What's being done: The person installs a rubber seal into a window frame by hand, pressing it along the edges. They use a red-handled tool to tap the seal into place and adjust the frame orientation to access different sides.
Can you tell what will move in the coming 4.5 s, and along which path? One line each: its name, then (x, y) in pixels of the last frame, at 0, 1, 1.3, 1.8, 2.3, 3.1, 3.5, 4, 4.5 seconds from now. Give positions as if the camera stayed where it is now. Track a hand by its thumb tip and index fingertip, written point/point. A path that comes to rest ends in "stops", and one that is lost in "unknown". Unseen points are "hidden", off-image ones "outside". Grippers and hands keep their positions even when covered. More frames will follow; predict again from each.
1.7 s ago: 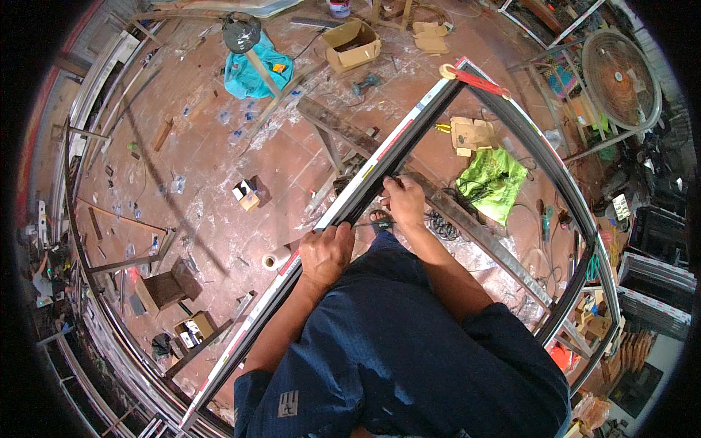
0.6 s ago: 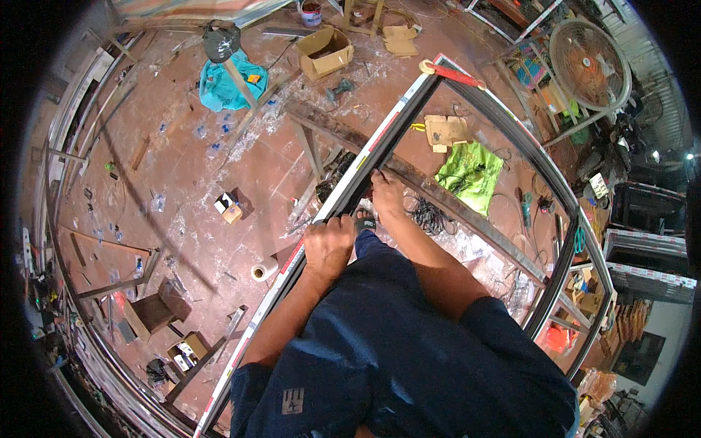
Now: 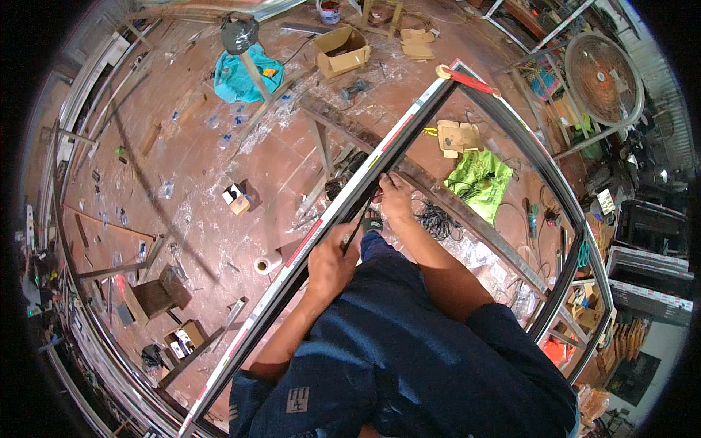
black rubber seal strip: (367, 206) (346, 226) (345, 227) (342, 235) (335, 242) (330, 250) (325, 251) (322, 257) (320, 260)
left hand: (351, 243)/(350, 228) (314, 277)/(308, 272) stops
right hand: (381, 174)/(374, 179) (379, 180)/(373, 185) (378, 182)/(371, 188) (368, 197)/(362, 204) (356, 210)/(353, 218) (344, 228)/(342, 236) (337, 233)/(335, 242) (333, 245)/(330, 252) (326, 250)/(325, 259)

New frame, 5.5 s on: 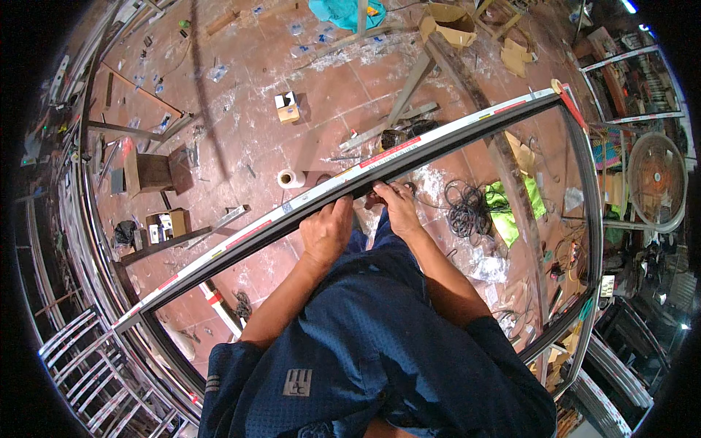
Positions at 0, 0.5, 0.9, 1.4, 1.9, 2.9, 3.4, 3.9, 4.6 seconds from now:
black rubber seal strip: (364, 192) (357, 196) (354, 197) (356, 195) (360, 194) (380, 184) (392, 177) (404, 173) (420, 167)
left hand: (348, 204)/(346, 200) (348, 205)/(348, 197) (343, 209)/(345, 198) (341, 214)/(347, 196) (345, 215)/(357, 195) (367, 213)/(377, 197) (373, 214)/(384, 197) (387, 210)/(395, 194) (409, 209)/(411, 191)
right hand: (376, 185)/(368, 191) (362, 196)/(357, 197) (357, 192)/(354, 199) (365, 190)/(365, 199) (368, 189)/(366, 195) (388, 179)/(384, 182) (398, 174)/(392, 180) (410, 168)/(406, 173) (427, 163)/(420, 167)

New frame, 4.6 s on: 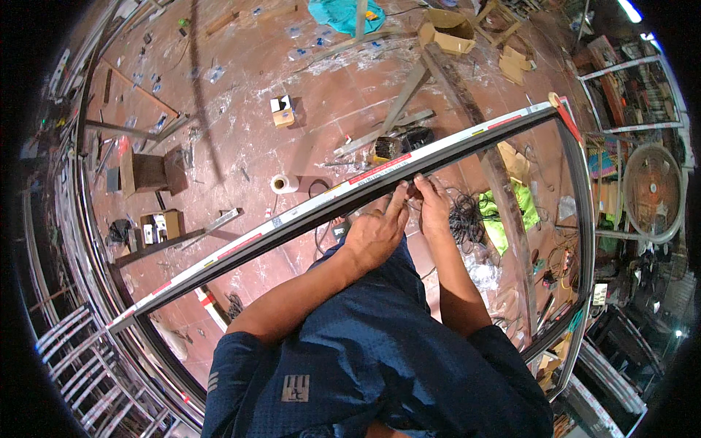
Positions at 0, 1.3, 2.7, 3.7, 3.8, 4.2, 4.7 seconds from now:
black rubber seal strip: (411, 181) (433, 171) (434, 168) (452, 160) (451, 159) (458, 155) (463, 154)
left hand: (398, 223)/(400, 205) (423, 230)/(431, 189) (426, 228)/(432, 184) (445, 221)/(452, 174) (447, 221)/(452, 174) (453, 218)/(457, 172) (447, 212)/(456, 172)
right hand: (418, 176)/(411, 180) (437, 165)/(430, 170) (438, 165)/(432, 170) (453, 158)/(446, 165) (452, 157)/(446, 158) (458, 154)/(451, 154) (467, 152)/(451, 152)

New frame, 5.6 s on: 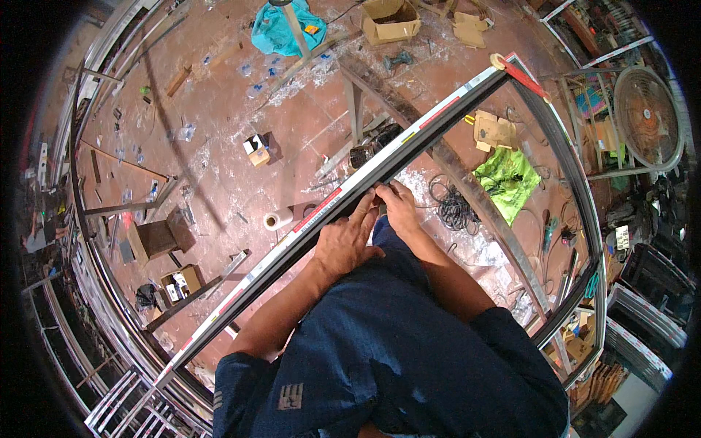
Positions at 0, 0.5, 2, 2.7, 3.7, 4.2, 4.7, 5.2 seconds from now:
black rubber seal strip: (375, 191) (387, 180) (404, 161) (416, 152) (418, 147) (418, 147) (416, 158) (426, 146)
left hand: (378, 252)/(376, 207) (386, 250)/(383, 202) (405, 232)/(401, 183) (409, 227)/(405, 186) (410, 225)/(406, 186) (405, 226)/(400, 191) (407, 223)/(404, 180) (421, 212)/(418, 175)
right hand: (378, 186)/(377, 192) (391, 176)/(385, 179) (410, 155)/(401, 163) (425, 146)/(409, 157) (431, 134)/(414, 148) (434, 133)/(415, 147) (427, 149)/(423, 157) (429, 143)/(436, 141)

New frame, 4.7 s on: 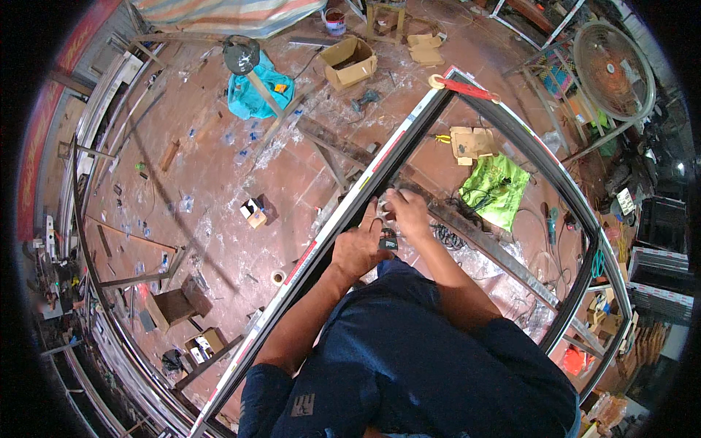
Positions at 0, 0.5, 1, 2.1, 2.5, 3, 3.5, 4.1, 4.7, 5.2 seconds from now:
black rubber seal strip: (382, 197) (390, 184) (390, 180) (396, 167) (408, 156) (415, 144) (391, 179) (390, 180) (375, 207) (334, 261)
left hand: (388, 258)/(376, 220) (398, 245)/(388, 212) (406, 242)/(394, 203) (411, 231)/(399, 188) (413, 228)/(403, 183) (412, 225)/(405, 181) (403, 239)/(396, 195) (404, 239)/(392, 199) (333, 262)/(313, 231) (324, 270)/(315, 221)
right hand: (390, 186)/(391, 194) (392, 180)/(400, 175) (395, 176)/(398, 177) (398, 164)/(398, 165) (417, 139)/(413, 144) (429, 121)/(423, 126) (395, 175)/(396, 180) (395, 178)/(396, 178) (391, 180)/(406, 156) (334, 260)/(352, 237)

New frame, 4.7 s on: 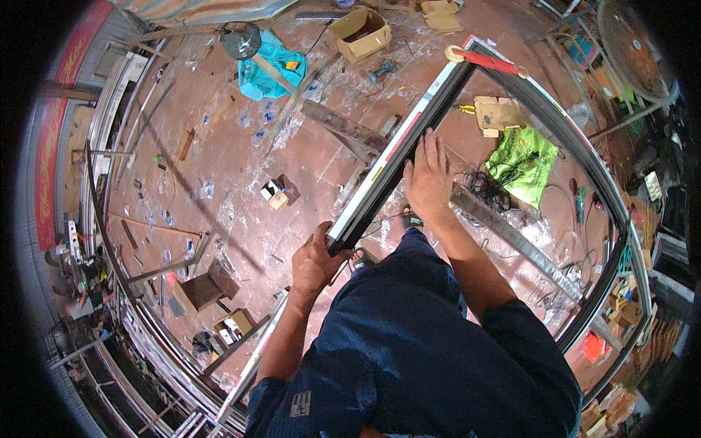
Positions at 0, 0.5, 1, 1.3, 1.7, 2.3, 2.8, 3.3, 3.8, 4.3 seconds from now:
black rubber seal strip: (392, 195) (352, 252) (383, 198) (406, 166) (417, 160) (424, 156) (423, 146) (432, 121) (460, 89) (459, 82)
left hand: (350, 254)/(328, 223) (341, 262)/(328, 214) (340, 265)/(326, 217) stops
right hand: (409, 164)/(423, 137) (352, 251)/(369, 227) (384, 196)/(391, 191) (408, 162)/(411, 165) (415, 154)/(417, 156) (422, 149)/(423, 152) (424, 139)/(424, 150) (437, 118)/(440, 133) (460, 82)/(457, 91) (463, 77)/(455, 84)

